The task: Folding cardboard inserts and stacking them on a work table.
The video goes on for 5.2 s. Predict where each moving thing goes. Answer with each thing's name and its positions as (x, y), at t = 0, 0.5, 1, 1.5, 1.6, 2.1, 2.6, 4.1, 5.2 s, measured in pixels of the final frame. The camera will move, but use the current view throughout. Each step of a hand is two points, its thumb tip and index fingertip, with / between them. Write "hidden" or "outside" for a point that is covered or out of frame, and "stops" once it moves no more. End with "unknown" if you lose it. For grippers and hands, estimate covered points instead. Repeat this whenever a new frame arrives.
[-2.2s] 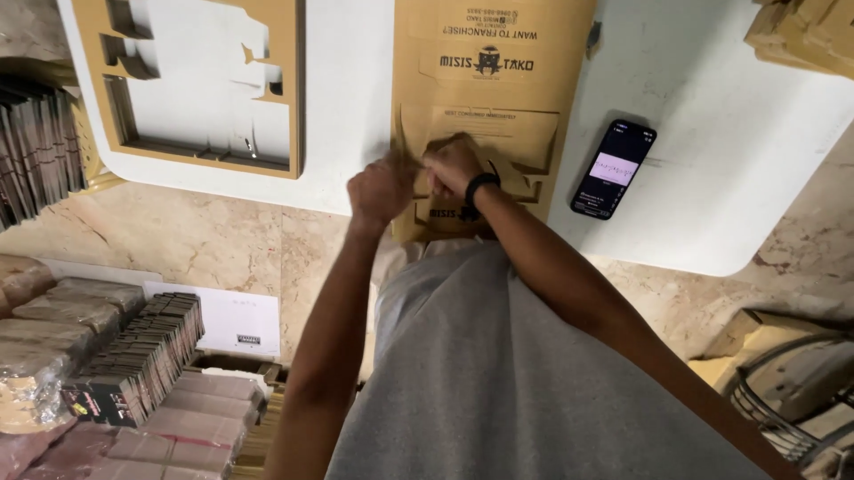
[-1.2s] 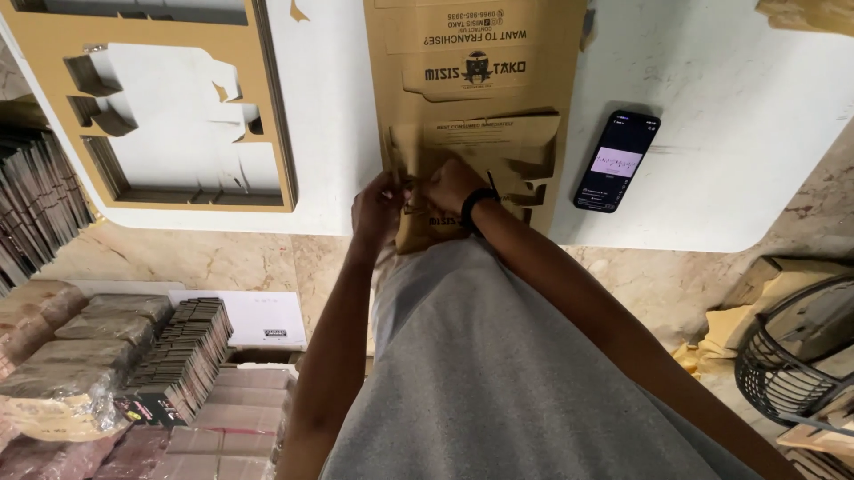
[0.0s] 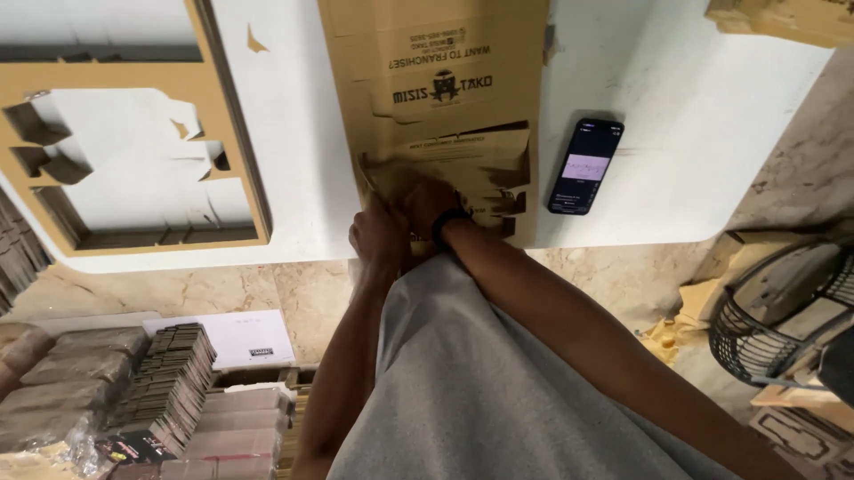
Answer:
die-cut cardboard sheet frame: (447, 117) (450, 109) (450, 118) (449, 113) (449, 117) (443, 158) (445, 161) (449, 211) (464, 198)
bunch of printed cardboard box blanks: (451, 180) (454, 173) (456, 177) (447, 185) (447, 190) (443, 229) (445, 232) (298, 423) (742, 272)
left hand: (392, 203)/(391, 212) (393, 196)/(388, 205) (400, 201)/(395, 204) (393, 201)/(371, 194) (385, 211)/(371, 197) (349, 221)/(362, 222) (401, 247)/(391, 238) (273, 399)/(273, 395) (543, 259)/(520, 237)
right hand: (407, 207)/(411, 217) (400, 206)/(408, 216) (409, 204)/(410, 207) (394, 216)/(414, 230) (395, 221)/(412, 236) (455, 273)/(464, 256) (446, 266)/(442, 255) (460, 276)/(464, 279) (676, 227)/(705, 195)

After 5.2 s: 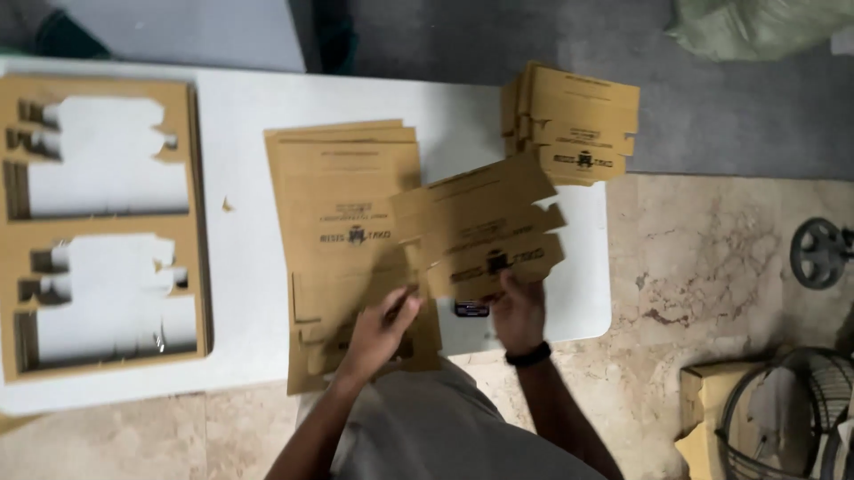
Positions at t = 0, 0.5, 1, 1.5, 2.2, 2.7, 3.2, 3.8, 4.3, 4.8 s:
die-cut cardboard sheet frame: (355, 264) (354, 256) (364, 245) (356, 280) (275, 276) (355, 266) (354, 235) (354, 235) (346, 242) (350, 243)
bunch of printed cardboard box blanks: (480, 227) (594, 104) (514, 147) stops
bunch of printed cardboard box blanks: (350, 207) (344, 205) (351, 188) (362, 227) (322, 228) (412, 260) (376, 261) (382, 259) (372, 276) (374, 298)
left hand: (417, 300)/(409, 301) (371, 380)/(371, 358) (375, 322)/(380, 328) (455, 159)/(448, 129) unknown
right hand: (506, 266)/(519, 245) (585, 162)/(593, 160) (573, 228)/(570, 233) (401, 299)/(411, 267) (442, 273)/(459, 292) (434, 281)/(438, 259) (414, 286)/(418, 276) (413, 283)/(410, 276) (403, 301)/(421, 281) (302, 277)/(317, 293)

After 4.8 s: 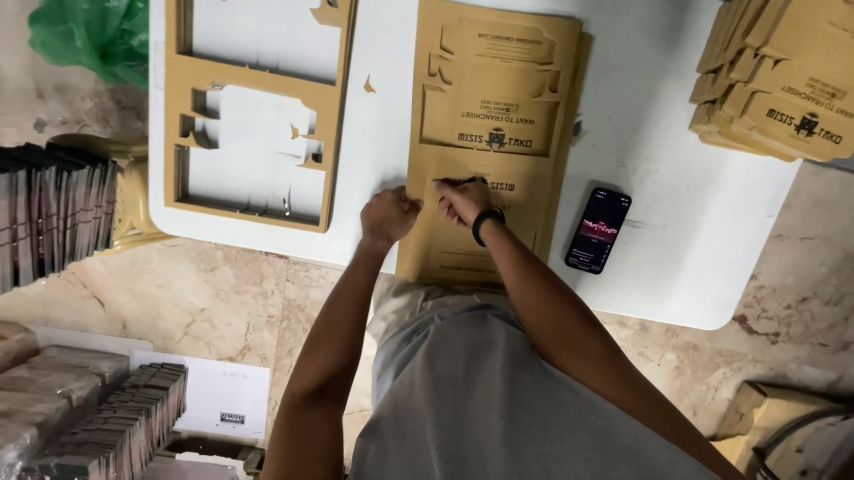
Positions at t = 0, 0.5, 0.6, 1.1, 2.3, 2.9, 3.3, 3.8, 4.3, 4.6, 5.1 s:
left hand: (417, 204)/(409, 204) (422, 181)/(417, 186) (428, 187)/(422, 192) (432, 159)/(420, 174) (411, 196)/(402, 189) (419, 210)/(418, 197) (415, 223)/(403, 213) (436, 244)/(417, 227) (418, 254)/(407, 252) (433, 208)/(422, 202) (447, 208)/(427, 203)
right hand: (433, 186)/(440, 206) (428, 180)/(438, 203) (432, 180)/(438, 202) (434, 177)/(441, 201) (430, 204)/(435, 226) (426, 203)/(429, 216) (429, 231)/(440, 242) (437, 249)/(450, 254) (438, 240)/(446, 251) (440, 238)/(451, 251) (437, 231)/(453, 245)

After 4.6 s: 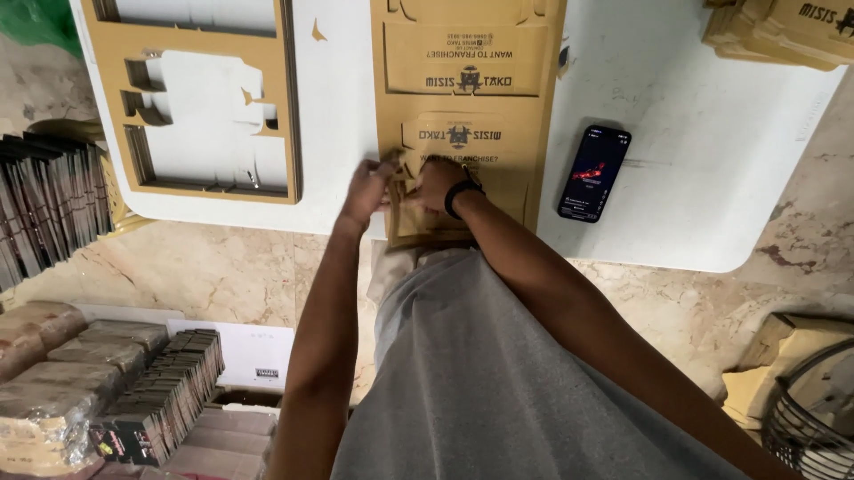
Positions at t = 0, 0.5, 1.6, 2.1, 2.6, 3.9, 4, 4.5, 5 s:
die-cut cardboard sheet frame: (462, 107) (467, 108) (461, 113) (447, 107) (434, 115) (451, 112) (452, 106) (450, 104) (449, 99)
bunch of printed cardboard box blanks: (459, 171) (462, 172) (454, 173) (434, 160) (425, 166) (437, 171) stops
left hand: (400, 169)/(391, 161) (418, 166)/(397, 162) (394, 175)/(367, 170) (368, 208)/(359, 208) (364, 226)/(380, 235) (483, 227)/(497, 156) (482, 227)/(495, 156) (495, 172)/(460, 102) (506, 161)/(443, 93)
right hand: (414, 200)/(427, 212) (411, 192)/(429, 205) (442, 165)/(443, 182) (422, 222)/(435, 234) (399, 231)/(422, 241) (503, 226)/(506, 219) (501, 235)/(501, 229) (509, 160)/(519, 161) (511, 163)/(516, 162)

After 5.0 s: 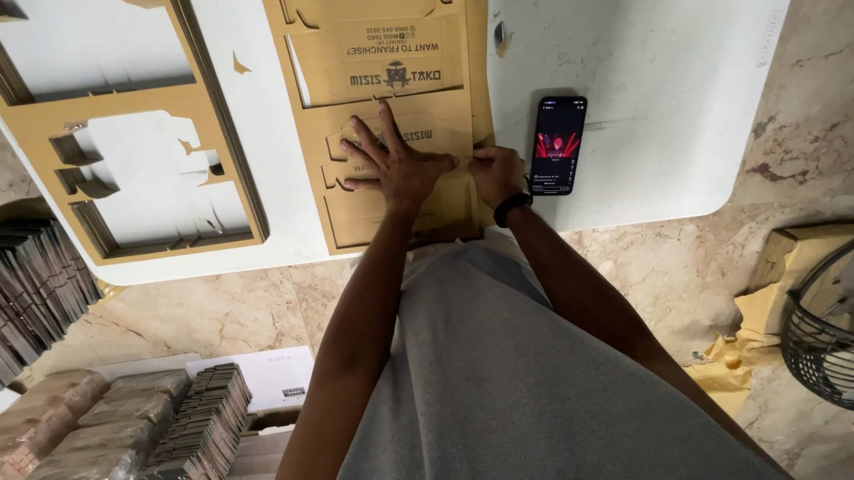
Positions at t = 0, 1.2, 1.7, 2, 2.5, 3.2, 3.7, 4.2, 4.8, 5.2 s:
left hand: (460, 158)/(379, 104) (454, 153)/(375, 104) (456, 158)/(376, 106) (460, 189)/(408, 123) (458, 158)/(383, 107) (452, 154)/(371, 109) (450, 157)/(372, 110) (450, 157)/(376, 109) (446, 138)/(363, 95) (442, 140)/(362, 98)
right hand: (469, 156)/(475, 152) (469, 168)/(471, 166) (471, 174)/(477, 166) (469, 175)/(471, 166) (456, 175)/(464, 167) (464, 178)/(463, 184) (457, 172)/(464, 177) (465, 165)/(460, 173) (456, 143)/(470, 142) (452, 144)/(463, 155)

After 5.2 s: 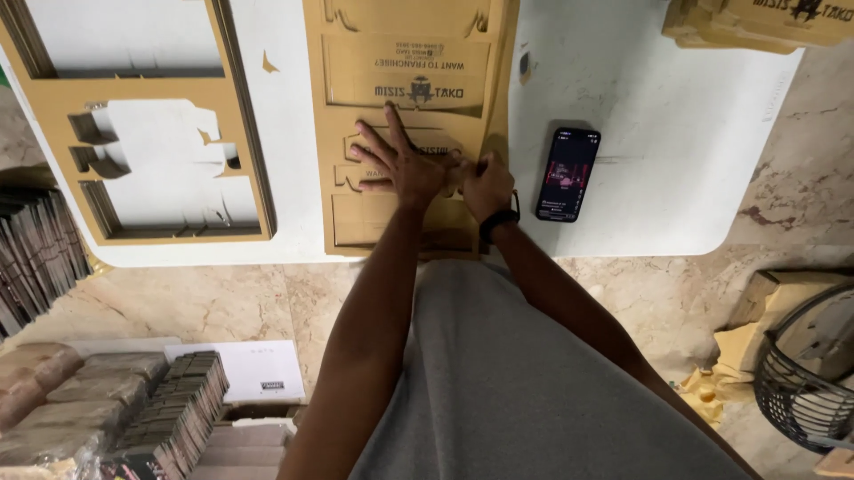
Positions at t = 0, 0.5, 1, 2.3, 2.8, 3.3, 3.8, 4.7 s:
die-cut cardboard sheet frame: (410, 117) (413, 116) (414, 110) (397, 112) (140, 275) (1, 210) outside (27, 67)
left hand: (458, 154)/(384, 104) (460, 152)/(387, 106) (449, 154)/(383, 104) (307, 139)/(290, 86) (71, 310)/outside outside outside outside
right hand: (467, 158)/(476, 169) (478, 147)/(462, 156) (483, 141)/(475, 156) (510, 146)/(486, 153) (391, 212)/(425, 156) (160, 218)/(144, 159) (72, 161)/(45, 83) (154, 109)/(149, 49)

